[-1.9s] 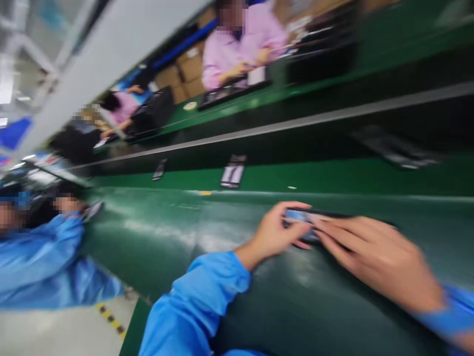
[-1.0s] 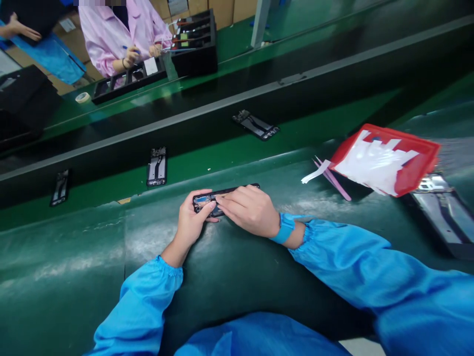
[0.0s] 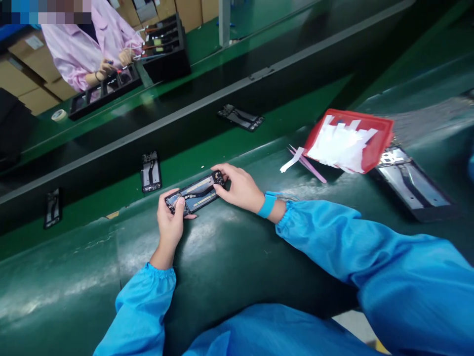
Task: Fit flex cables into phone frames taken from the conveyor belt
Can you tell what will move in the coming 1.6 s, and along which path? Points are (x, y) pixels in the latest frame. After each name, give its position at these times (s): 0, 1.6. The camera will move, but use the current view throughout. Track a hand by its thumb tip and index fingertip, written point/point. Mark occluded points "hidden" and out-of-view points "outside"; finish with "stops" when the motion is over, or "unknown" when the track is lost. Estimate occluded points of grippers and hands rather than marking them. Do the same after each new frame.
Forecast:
black phone frame: (196, 194) (207, 217)
left hand: (185, 197)/(177, 191) (206, 206)/(198, 199)
right hand: (217, 185)/(211, 170) (202, 203)/(202, 194)

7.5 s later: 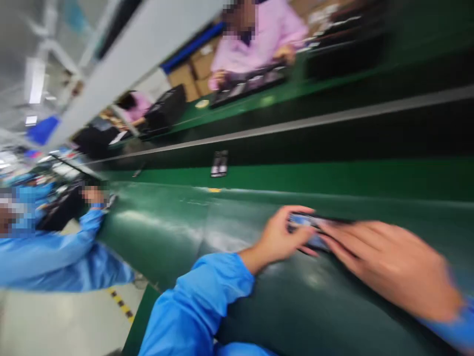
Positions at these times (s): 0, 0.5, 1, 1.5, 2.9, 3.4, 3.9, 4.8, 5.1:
black phone frame: (330, 232) (326, 224) (326, 226) (327, 225) (327, 215) (318, 223) (317, 242) (317, 243) (315, 245)
left hand: (329, 233)/(314, 213) (326, 228)/(308, 206) (323, 223)/(307, 206) (323, 222)/(307, 208) (313, 223)/(300, 209) (316, 217)/(300, 202) (328, 228)/(311, 209) (323, 226)/(312, 213) (324, 228)/(311, 217)
right hand: (319, 240)/(309, 233) (331, 228)/(322, 223) (332, 228)/(321, 222) (329, 227)/(317, 220) (317, 214)/(357, 188) (333, 214)/(330, 205) (326, 222)/(324, 210) (334, 233)/(317, 207) (330, 232)/(317, 215)

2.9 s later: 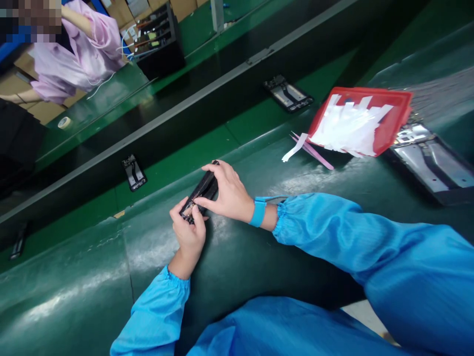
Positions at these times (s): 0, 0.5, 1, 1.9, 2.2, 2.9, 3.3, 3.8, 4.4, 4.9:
black phone frame: (202, 194) (194, 206) (184, 223) (174, 229) (178, 231) (182, 219) (181, 220) (187, 222) (191, 218) (179, 218)
left hand: (196, 207)/(186, 201) (193, 203)/(185, 195) (202, 206)/(192, 196) (199, 207)/(192, 199) (201, 207)/(194, 203) (200, 209)/(179, 189) (198, 206)/(191, 195) (205, 209)/(198, 196) (201, 206)/(194, 196) (186, 203)/(183, 196)
right hand: (196, 198)/(202, 168) (203, 192)/(200, 186) (198, 203)/(196, 193) (201, 211)/(187, 197) (201, 210)/(191, 202) (205, 198)/(191, 190) (202, 198)/(200, 195) (202, 200)/(199, 190) (204, 194)/(192, 189) (198, 209)/(186, 191)

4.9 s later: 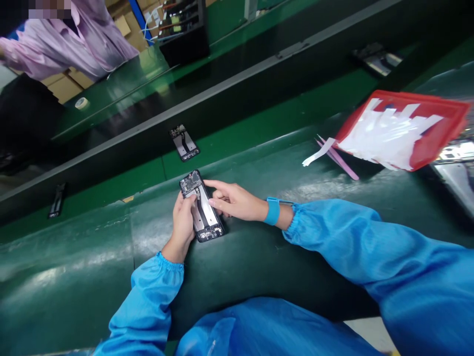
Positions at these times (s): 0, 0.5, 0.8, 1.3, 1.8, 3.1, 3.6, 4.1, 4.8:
black phone frame: (201, 206) (238, 166) (290, 90) stops
black phone frame: (184, 142) (184, 142) (184, 142) (185, 143) (199, 176) (218, 178) (214, 174) (240, 184) (237, 182)
flat flex cable: (318, 153) (318, 153) (318, 153) (318, 153) (318, 153) (289, 168) (371, 131) (253, 221) (259, 218)
left hand: (196, 194)/(193, 188) (206, 178)/(203, 174) (218, 127)/(213, 125) (191, 158)/(169, 136) (209, 187)/(203, 176) (218, 187)/(218, 187) (216, 191)/(213, 187) (233, 203)/(234, 198) (234, 201)/(232, 201)
right hand: (209, 202)/(198, 183) (217, 164)/(213, 153) (226, 165)/(223, 156) (214, 173)/(210, 170) (218, 177)/(214, 170) (285, 178)/(280, 166) (376, 123)/(401, 94) (257, 195)/(247, 196) (245, 206)/(243, 206)

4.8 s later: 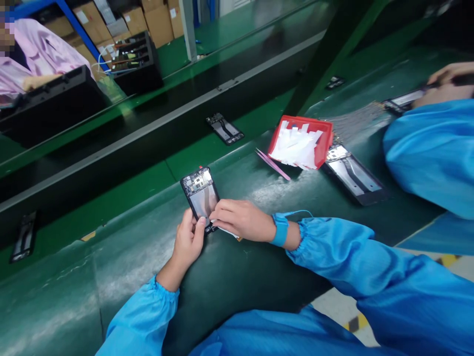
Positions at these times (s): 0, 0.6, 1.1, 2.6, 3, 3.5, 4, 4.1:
black phone frame: (203, 199) (203, 200) (194, 205) (213, 212) (212, 216) stops
flat flex cable: (226, 230) (218, 226) (227, 204) (214, 208) (212, 214) stops
left hand: (203, 218)/(202, 218) (204, 217)/(203, 214) (205, 217)/(194, 210) (206, 219)/(192, 200) (207, 218)/(195, 209) (210, 220)/(202, 208) stops
right hand: (213, 221)/(212, 221) (216, 222)/(218, 227) (229, 195)/(231, 199) (224, 205)/(220, 208) (216, 217)/(207, 212) (217, 221)/(207, 217) stops

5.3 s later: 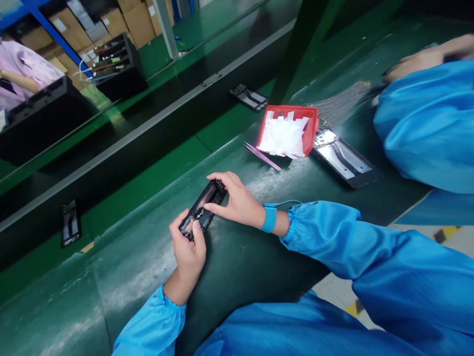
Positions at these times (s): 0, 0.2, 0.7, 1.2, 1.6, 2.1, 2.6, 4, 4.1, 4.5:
black phone frame: (203, 209) (205, 209) (195, 210) (197, 219) (189, 233) (188, 242) (192, 242) (118, 184) stops
black phone frame: (70, 222) (70, 222) (70, 222) (70, 222) (70, 222) (70, 222) (70, 222) (114, 199) (133, 191) (181, 219)
flat flex cable: (205, 207) (207, 209) (201, 208) (205, 215) (203, 236) (207, 242) (211, 246) (140, 177) stops
left hand: (196, 222)/(184, 213) (200, 225)/(187, 215) (190, 218)/(179, 211) (196, 214)/(189, 205) (204, 218)/(194, 206) (204, 219)/(199, 209) (209, 220)/(204, 214) (124, 210)/(90, 202) (153, 208)/(125, 195) (209, 224)/(204, 220)
right hand: (206, 204)/(207, 179) (202, 213)/(206, 181) (205, 219)/(202, 183) (208, 217)/(202, 203) (205, 225)/(200, 206) (204, 220)/(195, 213) (206, 222)/(202, 221) (201, 220)/(203, 220) (202, 218)/(200, 216) (211, 208)/(213, 198)

